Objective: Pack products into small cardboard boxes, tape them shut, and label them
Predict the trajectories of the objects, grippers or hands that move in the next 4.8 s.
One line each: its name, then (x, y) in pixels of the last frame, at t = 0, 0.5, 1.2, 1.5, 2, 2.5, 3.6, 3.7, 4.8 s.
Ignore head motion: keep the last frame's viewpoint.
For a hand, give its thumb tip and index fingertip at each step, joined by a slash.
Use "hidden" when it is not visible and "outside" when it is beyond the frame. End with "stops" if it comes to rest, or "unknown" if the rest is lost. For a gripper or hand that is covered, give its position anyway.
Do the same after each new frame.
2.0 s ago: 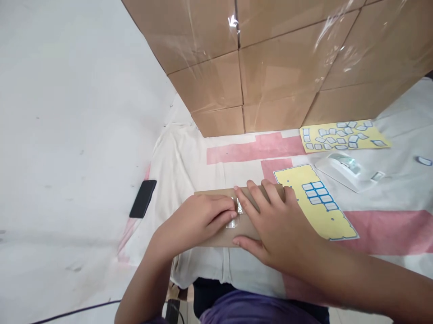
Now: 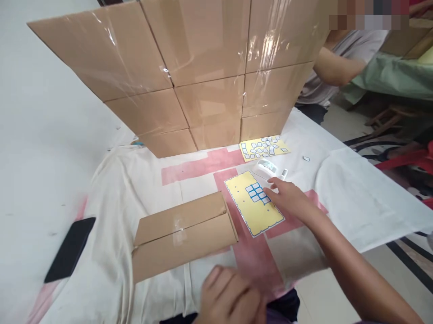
small brown cardboard box: (183, 236) (183, 236) (183, 236) (183, 236) (183, 236) (183, 236) (183, 236) (189, 233) (193, 239)
yellow sheet with a few labels: (254, 202) (254, 209) (286, 243) (302, 253) (305, 252) (270, 230) (262, 212) stops
small blue-edged white label: hidden hidden hidden hidden hidden (250, 259) (250, 218) hidden hidden
left hand: (251, 293)/(253, 302) (282, 289)/(270, 244) (281, 259)/(276, 236) (276, 265)/(283, 251) (270, 268)/(280, 256) (245, 268)/(253, 262) (187, 263)/(182, 244) (175, 248)/(173, 223) (173, 253)/(179, 227)
right hand: (265, 187)/(266, 184) (262, 199)/(265, 200) (278, 254)/(278, 255) (285, 272)/(280, 272) (284, 273)/(283, 284) (286, 213)/(289, 222) (257, 227)/(253, 231) (250, 222)/(245, 224) (227, 281)/(237, 212)

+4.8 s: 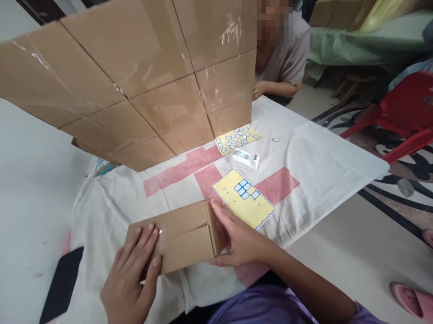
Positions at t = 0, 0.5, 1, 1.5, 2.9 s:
small brown cardboard box: (176, 238) (341, 135) (271, 94) hidden hidden
small brown cardboard box: hidden hidden (80, 143) (80, 143) (127, 229)
right hand: (213, 268)/(211, 203) (352, 169)/(414, 139) (252, 110)/(287, 81) (77, 161)/(69, 141) (179, 208)/(169, 206)

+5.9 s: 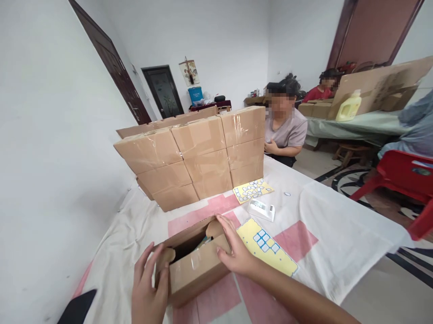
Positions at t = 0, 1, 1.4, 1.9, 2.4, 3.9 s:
left hand: (166, 262)/(162, 247) (200, 276)/(194, 252) (203, 271)/(194, 252) (203, 271)/(194, 252) (203, 272)/(194, 252) (208, 275)/(196, 254)
right hand: (220, 248)/(217, 216) (223, 242)/(211, 234) (239, 215)/(232, 214) (265, 209)/(269, 209) (264, 207)/(267, 205) (274, 207)/(277, 209)

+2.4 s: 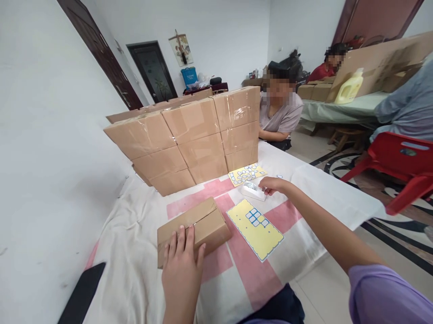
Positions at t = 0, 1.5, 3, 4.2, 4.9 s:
left hand: (199, 243)/(191, 227) (203, 245)/(192, 228) (205, 246)/(192, 226) (191, 237)/(197, 233) (178, 235)/(181, 237)
right hand: (256, 188)/(259, 187) (266, 188)/(269, 190) (267, 193)/(269, 191) (192, 222)/(194, 218) (191, 225)/(189, 222)

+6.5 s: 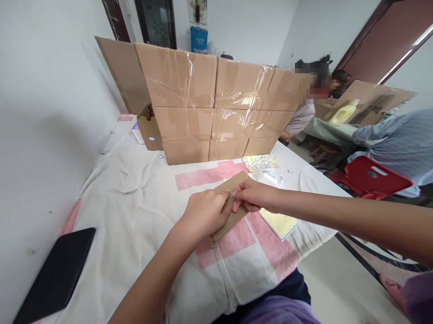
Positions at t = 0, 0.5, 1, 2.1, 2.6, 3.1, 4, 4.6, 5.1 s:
small brown cardboard box: (227, 209) (230, 206) (236, 206) (227, 209) stops
yellow sheet with a few labels: (279, 222) (279, 222) (279, 222) (264, 213) (271, 228) (275, 234) (283, 241) (285, 230) (294, 246)
strip of clear tape: (232, 194) (235, 196) (238, 202) stops
left hand: (227, 204)/(225, 207) (229, 205)/(225, 206) (232, 207)/(231, 203) (282, 246)/(281, 236) (286, 274)/(287, 251) (285, 268)/(288, 266) (283, 263)/(293, 254) (301, 257)/(300, 240) (295, 254)/(302, 243)
right hand: (235, 203)/(237, 203) (245, 202)/(234, 190) (261, 221)/(241, 208) (276, 215)/(280, 212) (291, 235)/(291, 230) (305, 258)/(305, 270) (315, 238)/(308, 247) (316, 249)/(317, 266) (311, 258)/(306, 264)

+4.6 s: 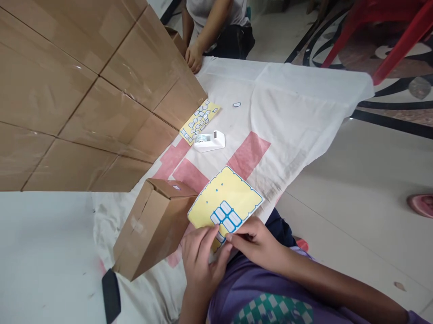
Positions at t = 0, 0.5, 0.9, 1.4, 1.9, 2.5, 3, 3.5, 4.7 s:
small brown cardboard box: (153, 226) (153, 226) (153, 226) (153, 226) (153, 226) (154, 192) (153, 198) (150, 200) (149, 202)
yellow sheet with a few labels: (225, 205) (241, 215) (241, 210) (245, 217) (216, 168) (212, 182) stops
small blue-edged white label: hidden hidden hidden (220, 233) (146, 285) (127, 260) (121, 242) stops
left hand: (226, 243)/(218, 228) (220, 242)/(223, 229) (221, 242)/(221, 229) (213, 240)/(220, 228) (146, 294)/(149, 280) (137, 268)/(121, 262) (125, 247)/(122, 247) (119, 250)/(119, 247) (128, 255)/(121, 240)
right hand: (224, 241)/(236, 253) (230, 245)/(226, 253) (224, 240)/(228, 247) (223, 242)/(224, 251) (214, 183)/(215, 155) (153, 192)/(142, 173) (152, 202)/(136, 182) (148, 206)/(132, 185) (153, 208)/(135, 188)

